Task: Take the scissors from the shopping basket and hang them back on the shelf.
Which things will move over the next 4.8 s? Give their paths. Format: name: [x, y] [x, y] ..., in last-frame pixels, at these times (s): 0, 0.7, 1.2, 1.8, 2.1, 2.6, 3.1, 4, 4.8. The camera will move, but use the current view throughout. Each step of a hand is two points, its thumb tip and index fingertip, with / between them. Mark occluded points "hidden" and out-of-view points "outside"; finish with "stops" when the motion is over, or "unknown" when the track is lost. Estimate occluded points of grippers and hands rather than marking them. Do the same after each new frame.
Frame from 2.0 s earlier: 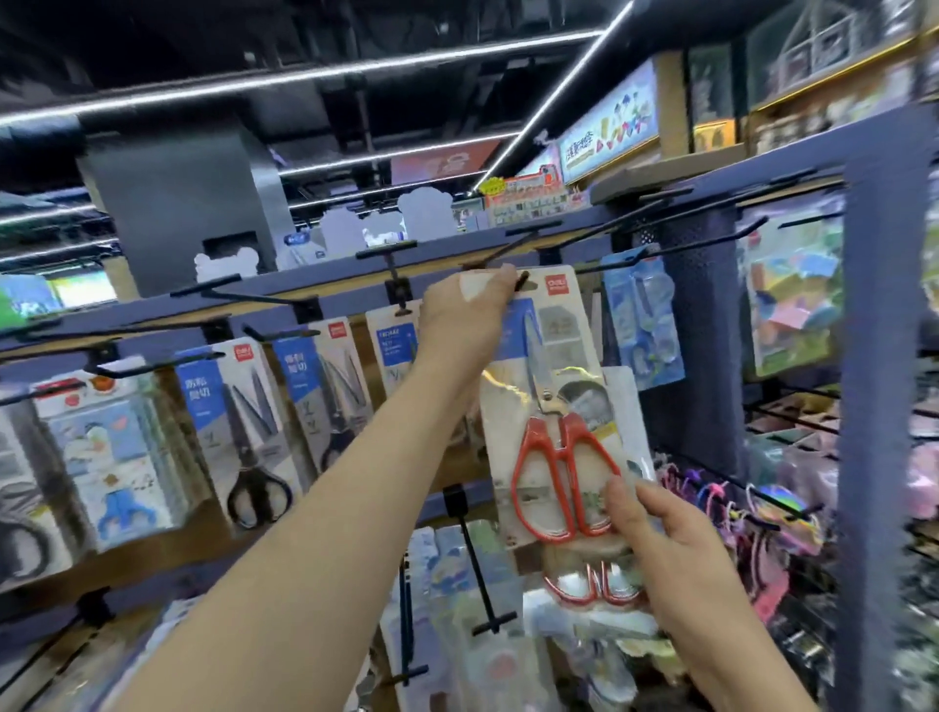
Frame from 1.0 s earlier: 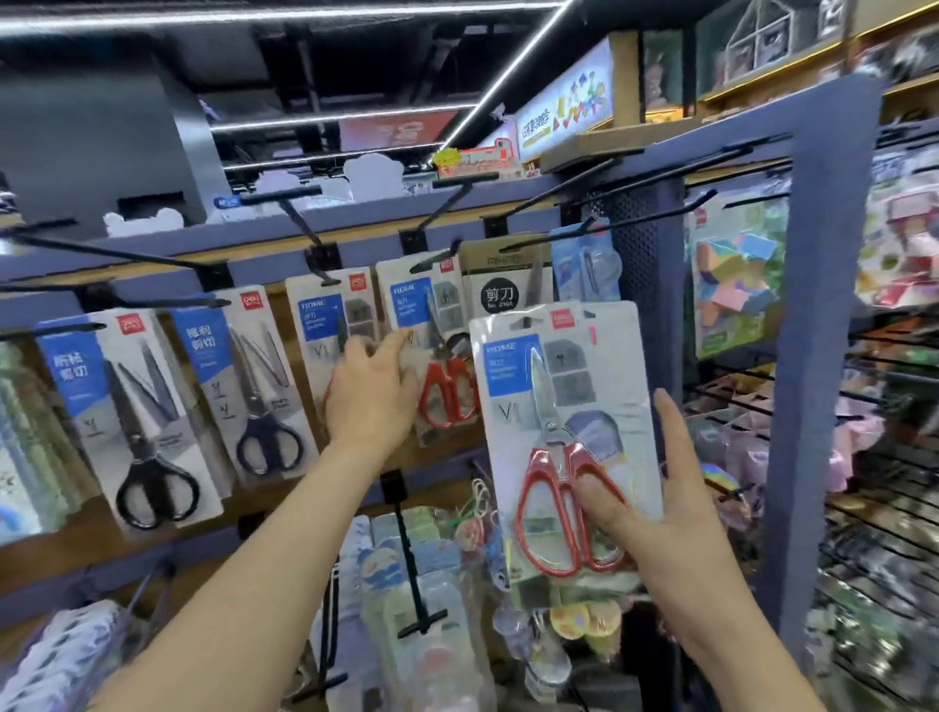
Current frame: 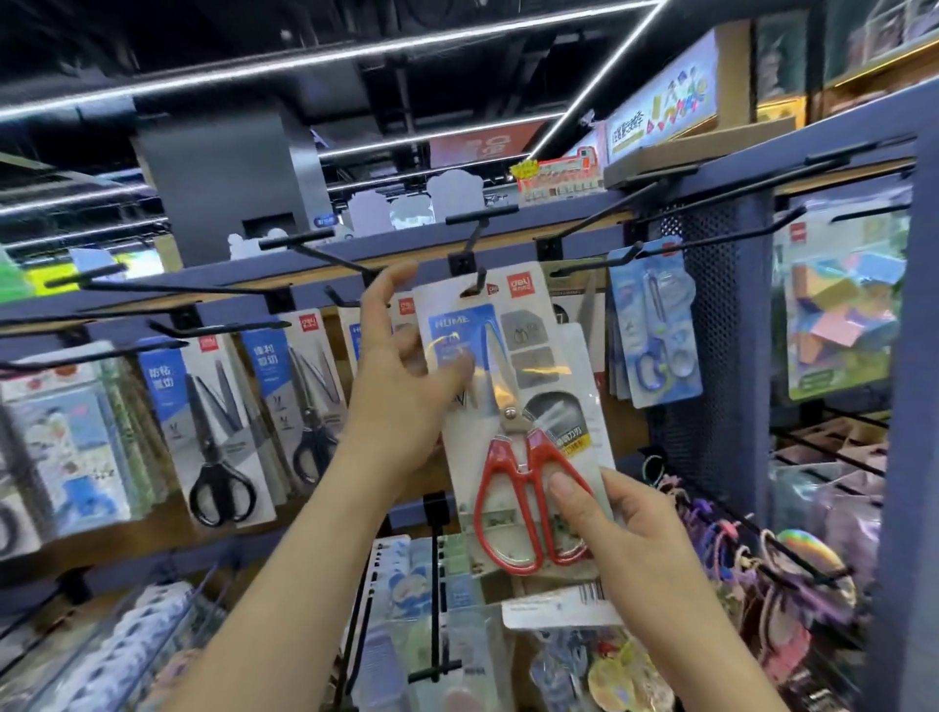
red-handled scissors pack: [509, 420] [476, 373] [482, 369] [482, 369] [482, 369] [482, 369] [482, 369] [482, 369] hidden
black-handled scissors pack: [587, 404] [594, 423] [526, 449] [376, 503] [170, 573] [10, 509] [97, 484] [114, 462] hidden
left hand: [469, 348]/[434, 277] [461, 336]/[440, 315] [445, 351]/[452, 341] [286, 366]/[301, 385] [65, 462]/[74, 475] outside/[0, 344] [112, 510]/[103, 427] [214, 601]/[239, 585] outside
right hand: [553, 478]/[526, 504] [633, 503]/[600, 433] [572, 499]/[638, 393] [476, 552]/[452, 545] [291, 583]/[330, 625] [129, 569]/[130, 576] [168, 521]/[153, 548] outside outside

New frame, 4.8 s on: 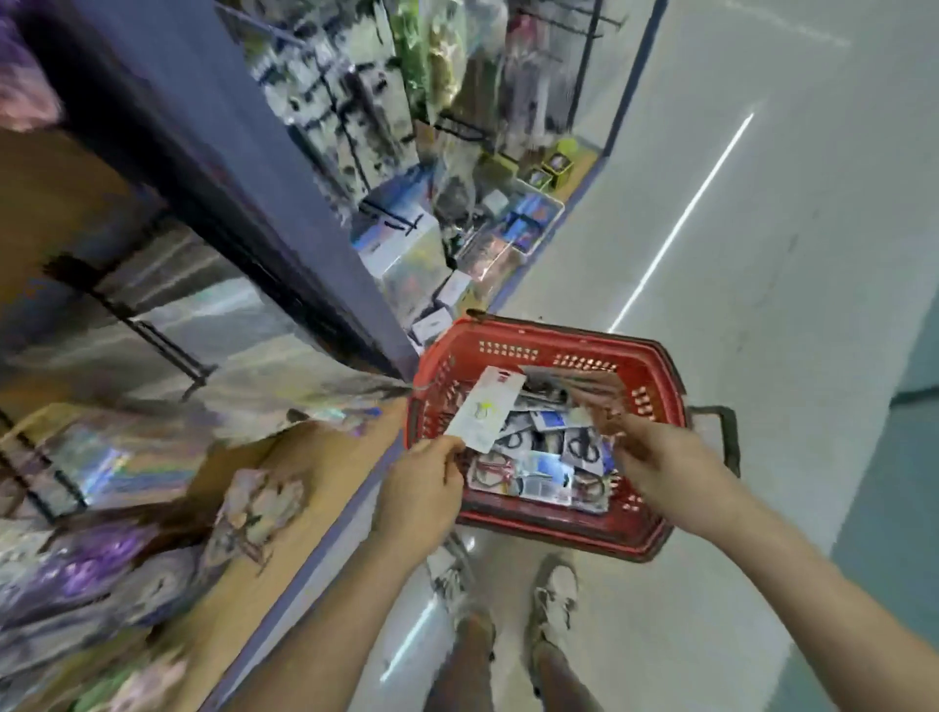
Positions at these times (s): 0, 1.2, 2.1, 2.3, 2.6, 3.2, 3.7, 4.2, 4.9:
red-handled scissors pack: hidden [529, 423] [520, 444] [517, 440] [516, 429] [514, 443] [580, 475] [585, 478] [588, 466]
red-handled scissors pack: hidden [535, 465] [535, 465] [535, 465] [535, 465] [517, 459] [502, 454] [504, 462] [540, 440]
red-handled scissors pack: hidden [560, 492] [560, 492] [560, 492] [556, 520] [468, 508] [555, 556] [560, 562] [558, 563]
navy-handled scissors pack: hidden hidden hidden hidden [547, 442] [549, 444] [550, 446] [557, 446] [567, 377]
navy-handled scissors pack: hidden [575, 431] [575, 431] [572, 435] [580, 437] [553, 437] [570, 419] [570, 419] hidden
left hand: [449, 460]/[462, 438] [512, 432]/[520, 423] [492, 447]/[508, 424] [493, 442]/[512, 420] [502, 442]/[507, 435] [498, 456]/[504, 449] [516, 456]/[516, 454] [476, 454]/[480, 462] [528, 488]/[528, 450]
right hand: [612, 457]/[598, 440] [568, 461]/[585, 444] [572, 447]/[580, 459] [554, 444]/[568, 444] [559, 462]/[578, 454] [530, 449]/[524, 443] [569, 474]/[583, 470] [576, 476]/[593, 471] [582, 479]/[590, 450]

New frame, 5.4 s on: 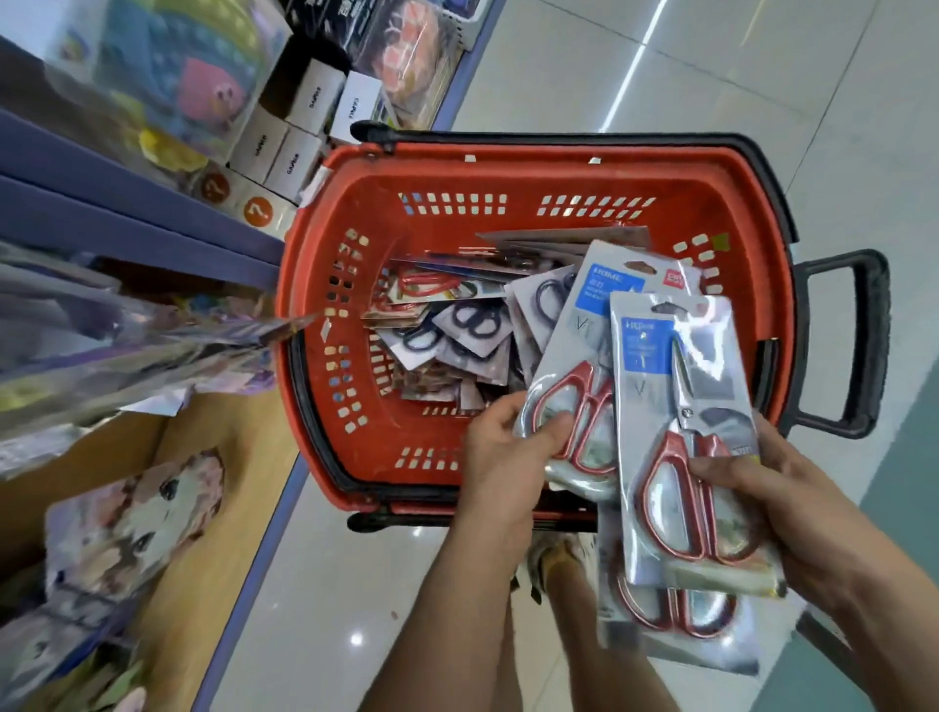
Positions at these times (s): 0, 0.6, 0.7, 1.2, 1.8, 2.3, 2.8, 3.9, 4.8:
red-handled scissors pack: [690, 440] [650, 403] [660, 408] [616, 638] hidden hidden hidden hidden hidden
red-handled scissors pack: [602, 367] [500, 402] [535, 411] [620, 427] hidden hidden hidden hidden hidden
red-handled scissors pack: [678, 609] [618, 580] [603, 588] hidden hidden hidden hidden hidden hidden
teal-handled scissors pack: hidden [429, 303] [466, 311] [477, 289] hidden hidden hidden hidden hidden
navy-handled scissors pack: [543, 316] [561, 226] [526, 222] [497, 195] hidden hidden hidden hidden hidden
navy-handled scissors pack: hidden [638, 244] [608, 224] [634, 163] hidden hidden hidden hidden hidden
left hand: [569, 420]/[556, 396] [445, 486]/[448, 449] [476, 496]/[478, 455] [591, 487]/[545, 432] unknown
right hand: [693, 478]/[671, 407] [635, 433]/[624, 363] [615, 426]/[594, 376] [615, 474]/[617, 368] unknown

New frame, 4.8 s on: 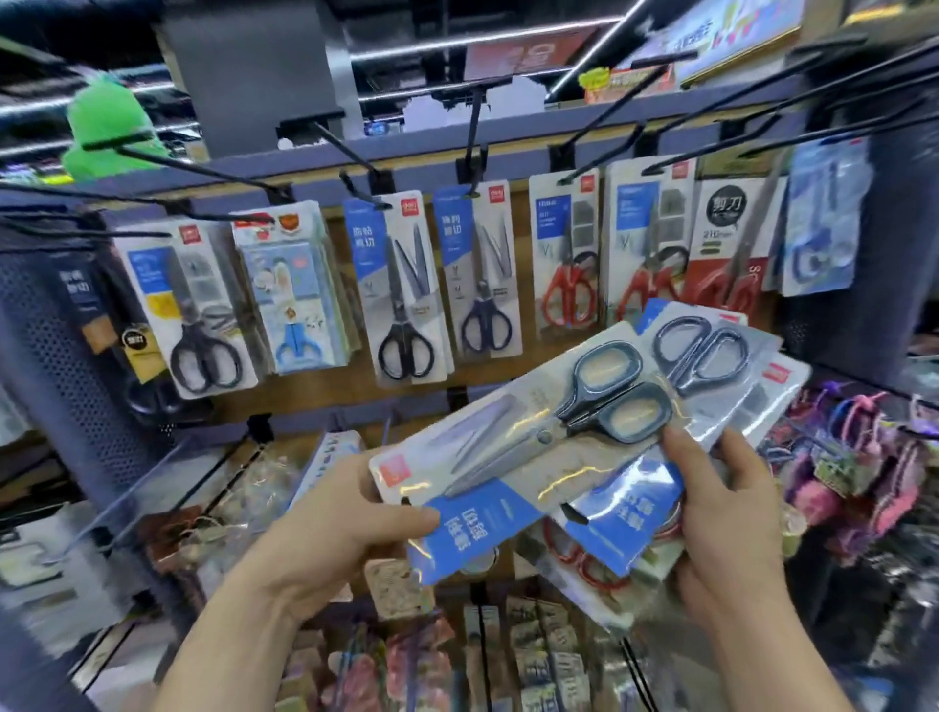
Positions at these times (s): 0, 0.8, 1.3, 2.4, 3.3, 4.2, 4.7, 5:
red-handled scissors pack: hidden hidden hidden hidden [582, 508] [633, 508] [574, 556] [556, 532]
red-handled scissors pack: [690, 477] [757, 335] [679, 328] [637, 389] [641, 406] [683, 371] [590, 431] [567, 411]
teal-handled scissors pack: [536, 440] [514, 289] [481, 310] [479, 280] [476, 249] hidden hidden hidden
navy-handled scissors pack: [675, 418] [659, 400] [591, 396] [578, 384] [515, 359] [532, 279] [516, 306] [499, 304]
navy-handled scissors pack: hidden hidden hidden hidden [598, 268] [644, 276] [614, 284] [597, 289]
left hand: [448, 532]/[451, 468] [486, 123]/[482, 128] [458, 191]/[440, 125] [464, 273]/[459, 243] [390, 335]/[396, 321] [497, 126]/[507, 111] [491, 133]/[506, 143] [483, 301]/[475, 233]
right hand: [667, 428]/[669, 418] [673, 406]/[682, 382] [603, 390]/[604, 366] [601, 366]/[595, 356] [643, 369]/[637, 345] [667, 386]/[678, 352] [553, 423]/[569, 375] [549, 400]/[555, 357]

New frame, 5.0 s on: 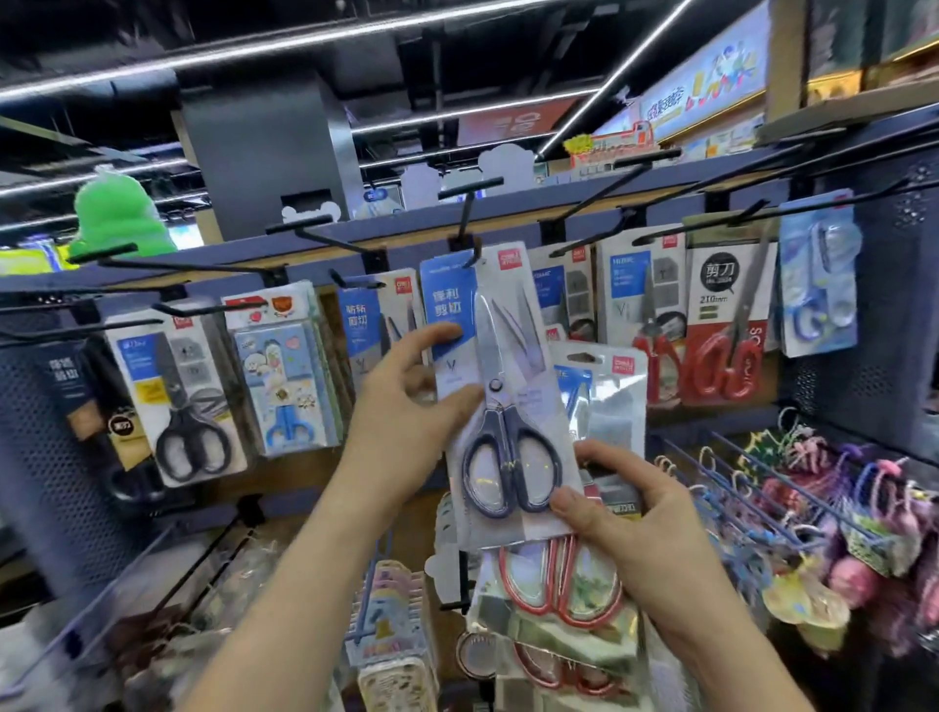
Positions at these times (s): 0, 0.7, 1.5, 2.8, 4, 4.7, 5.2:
red-handled scissors pack: [572, 668] [601, 622] [570, 607] [771, 574] [882, 455] [755, 390] [767, 346]
red-handled scissors pack: [575, 514] [614, 466] [558, 453] [832, 349] [678, 321] [762, 279] [762, 279]
red-handled scissors pack: hidden hidden [548, 655] [795, 674] [850, 609] [790, 589] [816, 577]
navy-handled scissors pack: [496, 393] [476, 354] [494, 349] stops
navy-handled scissors pack: [598, 371] [561, 381] [645, 413] [867, 430] [791, 364] [848, 429] [876, 356]
left hand: [479, 387]/[468, 321] [460, 363]/[445, 313] [524, 452]/[531, 481] [745, 196]/[745, 215] [623, 339]/[619, 277] [733, 381]/[712, 391] [745, 355]/[725, 367]
right hand: [555, 502]/[559, 449] [612, 460]/[652, 386] [584, 479]/[614, 415] [798, 496]/[757, 477] [852, 450]/outside [809, 456]/[781, 440] [816, 426]/[789, 420]

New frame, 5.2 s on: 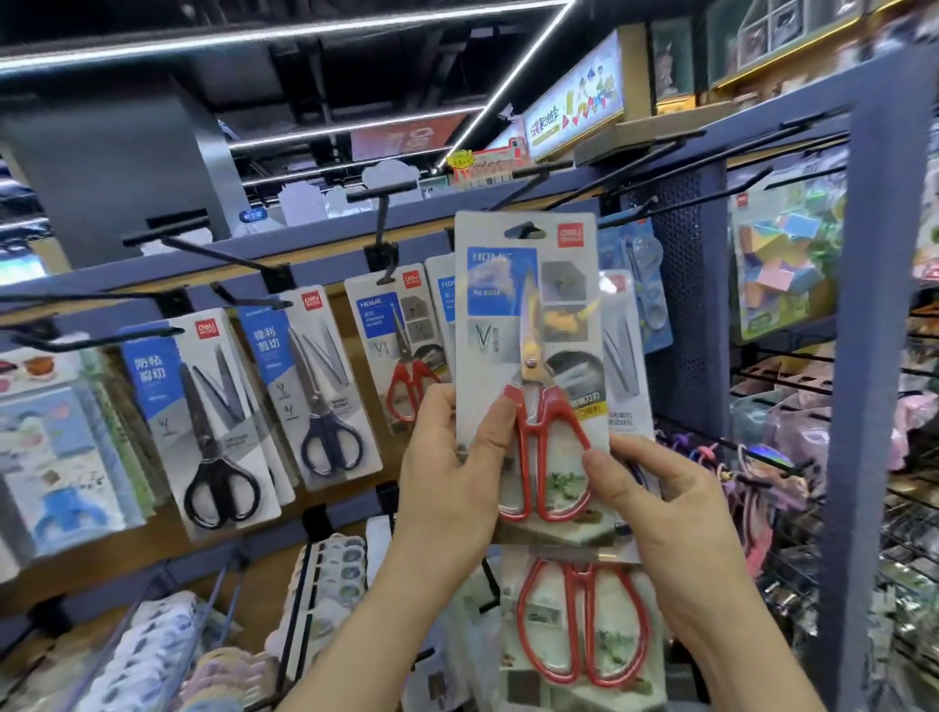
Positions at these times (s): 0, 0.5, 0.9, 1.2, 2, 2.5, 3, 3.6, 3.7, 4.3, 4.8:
red-handled scissors pack: [531, 374] [490, 356] [487, 339] [471, 327] stops
red-handled scissors pack: [582, 609] [624, 563] [634, 574] [627, 586] [594, 582] [455, 492] [362, 540] [343, 582] [368, 582] [402, 516] [448, 464]
navy-handled scissors pack: [624, 374] [657, 430] [649, 416] [618, 411] [423, 415] [295, 600] [232, 633] [227, 439] [241, 438] [302, 431] [308, 390]
left hand: [512, 386]/[504, 397] [477, 371]/[459, 361] [489, 368]/[433, 312] [504, 350]/[461, 314] [305, 305]/[315, 310] [263, 406]/[292, 394] [244, 418]/[242, 397] [212, 262]/[184, 251] [220, 257]/[197, 249] [257, 405]/[237, 331] [277, 385]/[272, 321]
right hand: [576, 451]/[567, 443] [644, 467]/[648, 435] [643, 463]/[694, 390] [618, 478]/[641, 404] [556, 504]/[535, 438] [468, 415]/[462, 398] [368, 448]/[361, 369] [272, 474]/[306, 507] [300, 487]/[315, 504] [393, 440]/[374, 452] [459, 433]/[465, 390]

